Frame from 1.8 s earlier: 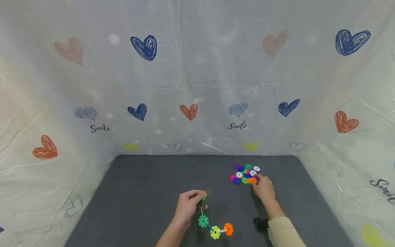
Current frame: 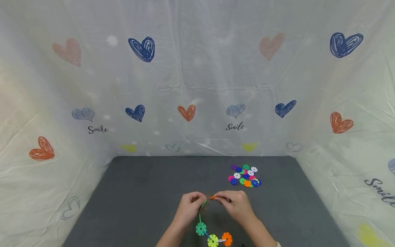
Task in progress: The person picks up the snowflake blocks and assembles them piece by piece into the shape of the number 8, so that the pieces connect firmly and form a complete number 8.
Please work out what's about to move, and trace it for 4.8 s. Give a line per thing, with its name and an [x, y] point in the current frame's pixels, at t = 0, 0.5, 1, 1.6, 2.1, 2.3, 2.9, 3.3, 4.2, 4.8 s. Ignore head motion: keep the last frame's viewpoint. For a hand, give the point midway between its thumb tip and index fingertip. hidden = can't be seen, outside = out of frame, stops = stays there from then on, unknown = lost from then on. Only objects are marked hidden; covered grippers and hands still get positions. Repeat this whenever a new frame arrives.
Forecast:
multicolored snowflake block chain: [201, 228] [211, 224] [209, 226] [209, 224] [205, 223] [203, 225] [197, 233] [198, 231] [217, 233] [215, 229]
orange snowflake block: [213, 198] [206, 192] [207, 192] [208, 191] [206, 189] [208, 192] [209, 200] [211, 198] [204, 201] [201, 197]
blue snowflake block: hidden [256, 182] [257, 183] [252, 181] [220, 191] [218, 190] [217, 198] [218, 196] [207, 194] [203, 191]
left hand: [207, 199] [203, 197] [205, 197] [205, 195] [203, 193] [204, 195] [205, 201] [207, 201] [204, 195] [201, 192]
right hand: [213, 199] [250, 179] [255, 182] [249, 181] [219, 191] [217, 189] [215, 196] [216, 193] [249, 180] [255, 189]

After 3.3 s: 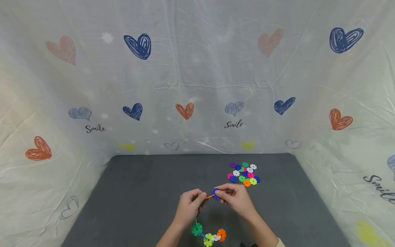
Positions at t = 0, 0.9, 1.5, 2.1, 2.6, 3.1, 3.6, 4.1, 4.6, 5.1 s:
multicolored snowflake block chain: [197, 229] [216, 231] [213, 227] [204, 230] [204, 233] [221, 239] [219, 227] [215, 229] [213, 232] [208, 235]
orange snowflake block: [209, 197] [203, 199] [199, 195] [199, 195] [202, 198] [206, 207] [199, 199] [198, 199] [199, 201] [204, 203]
blue snowflake block: [217, 194] [206, 193] [202, 189] [203, 190] [207, 192] [209, 200] [202, 192] [202, 193] [203, 195] [204, 198]
yellow snowflake block: [253, 181] [254, 181] [256, 185] [219, 190] [213, 192] [213, 197] [206, 188] [206, 188] [208, 190] [208, 194]
orange snowflake block: [247, 183] [247, 183] [247, 183] [247, 183] [247, 183] [247, 183] [246, 183] [239, 185] [216, 190] [214, 192]
left hand: [206, 199] [203, 194] [199, 190] [200, 189] [204, 191] [208, 198] [202, 192] [201, 191] [203, 193] [204, 193]
right hand: [215, 192] [248, 177] [254, 187] [219, 191] [213, 193] [213, 196] [245, 184] [238, 185] [215, 187] [211, 187]

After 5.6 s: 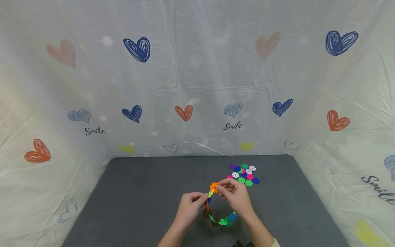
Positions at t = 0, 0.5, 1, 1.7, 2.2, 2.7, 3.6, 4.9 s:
multicolored snowflake block chain: [228, 222] [224, 227] [226, 222] [224, 228] [222, 230] [213, 235] [227, 224] [223, 226]
orange snowflake block: [208, 207] [202, 213] [199, 210] [199, 211] [198, 212] [197, 215] [200, 215] [196, 213]
blue snowflake block: [209, 200] [201, 205] [196, 203] [198, 204] [198, 204] [200, 206] [198, 206] [196, 204]
yellow snowflake block: [210, 193] [203, 198] [198, 195] [200, 196] [200, 196] [200, 197] [200, 199] [197, 197]
orange snowflake block: [214, 187] [207, 192] [201, 188] [205, 189] [205, 190] [207, 194] [203, 192] [201, 191]
green snowflake block: [249, 183] [249, 184] [249, 184] [214, 189] [212, 190] [214, 195] [209, 188] [208, 189]
green snowflake block: [241, 180] [241, 180] [241, 180] [241, 180] [241, 180] [241, 180] [241, 180] [215, 187]
left hand: [208, 194] [206, 192] [199, 189] [203, 190] [202, 189] [205, 193] [201, 189] [200, 189]
right hand: [216, 186] [225, 183] [248, 186] [214, 190] [211, 193] [211, 196] [239, 177] [214, 186]

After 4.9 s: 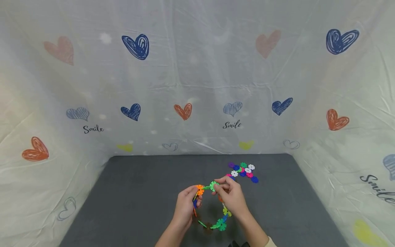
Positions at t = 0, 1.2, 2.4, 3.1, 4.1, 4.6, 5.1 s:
multicolored snowflake block chain: [222, 224] [230, 230] [232, 219] [228, 221] [223, 226] [219, 222] [226, 225]
orange snowflake block: [195, 212] [206, 230] [205, 226] [202, 225] [200, 229] [200, 227] [197, 224]
blue snowflake block: [195, 203] [201, 223] [199, 220] [196, 219] [196, 222] [196, 222] [192, 218]
yellow snowflake block: [196, 196] [202, 215] [198, 213] [196, 211] hidden hidden [192, 209]
orange snowflake block: [200, 190] [203, 207] [198, 205] [196, 203] [200, 205] [197, 203] [194, 200]
green snowflake block: [207, 188] [207, 200] [201, 197] [199, 195] hidden hidden hidden
green snowflake block: [214, 186] [212, 194] [205, 191] [203, 189] [206, 193] [205, 193] [199, 187]
blue snowflake block: [254, 180] [254, 180] [252, 180] [212, 189] [212, 193] [209, 190] [207, 188]
left hand: [199, 188] [209, 195] [203, 191] [201, 189] [204, 193] [204, 193] [197, 187]
right hand: [213, 185] [214, 184] [253, 180] [214, 190] [212, 194] [212, 194] [209, 188]

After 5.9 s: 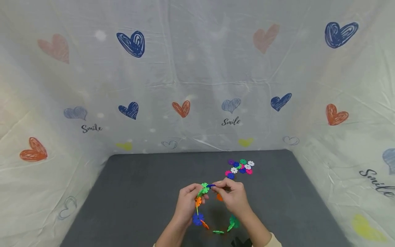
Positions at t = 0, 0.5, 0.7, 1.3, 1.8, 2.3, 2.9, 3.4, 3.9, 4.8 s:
multicolored snowflake block chain: [234, 222] [227, 220] [226, 217] [226, 211] [227, 210] [214, 190] [220, 198] [220, 200] [210, 178] [218, 178]
orange snowflake block: [205, 224] [201, 223] [201, 222] [200, 221] [203, 220] [203, 209] [199, 206] hidden hidden hidden
blue snowflake block: [198, 219] [194, 217] [194, 216] [194, 216] [196, 215] [196, 209] [194, 204] [192, 203] hidden hidden
orange snowflake block: [199, 201] [196, 200] [195, 200] [194, 200] [197, 199] [189, 199] [194, 192] [193, 192] hidden hidden
green snowflake block: [205, 188] [201, 187] [200, 187] [200, 186] [203, 186] [190, 186] [199, 184] stops
blue snowflake block: [211, 186] [209, 185] [207, 186] [208, 186] [209, 185] [193, 182] [204, 182] [205, 183] [199, 179] [205, 174]
blue snowflake block: [231, 176] [231, 176] [231, 176] [231, 176] [231, 176] [231, 176] [231, 176] [230, 176] [224, 177] [220, 187]
left hand: [203, 188] [200, 187] [198, 187] [199, 186] [201, 187] [188, 188] [194, 186] [215, 210] [213, 190] [216, 193]
right hand: [211, 189] [213, 192] [212, 191] [212, 187] [212, 184] [221, 194] [223, 194] [229, 176] [224, 178] [222, 185]

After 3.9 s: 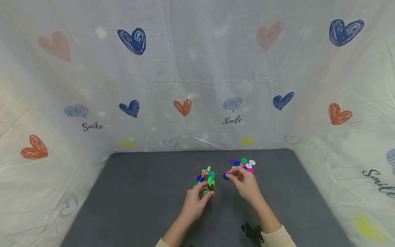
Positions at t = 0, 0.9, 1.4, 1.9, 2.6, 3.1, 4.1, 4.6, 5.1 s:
multicolored snowflake block chain: [211, 177] [219, 177] [219, 180] [219, 184] [210, 185] [201, 181] [202, 180] [205, 180] [205, 180]
orange snowflake block: hidden hidden hidden hidden hidden hidden [203, 213] [191, 202] [180, 190]
green snowflake block: [200, 183] [200, 182] [201, 184] hidden hidden hidden hidden hidden [182, 180]
blue snowflake block: [201, 178] [207, 173] [207, 175] [207, 187] [194, 187] hidden hidden hidden [186, 172]
blue snowflake block: [226, 176] [221, 186] [218, 190] [219, 193] [212, 195] [205, 186] [205, 186] [208, 189] [210, 191]
brown snowflake block: hidden hidden [234, 177] [234, 177] [234, 177] [234, 177] [232, 180] [221, 185] [218, 190]
left hand: [214, 189] [217, 192] [218, 194] [216, 192] [215, 195] [205, 187] [205, 187] [206, 188] [210, 192]
right hand: [226, 177] [224, 184] [220, 188] [219, 190] [216, 192] [231, 178] [231, 181] [220, 181] [214, 187]

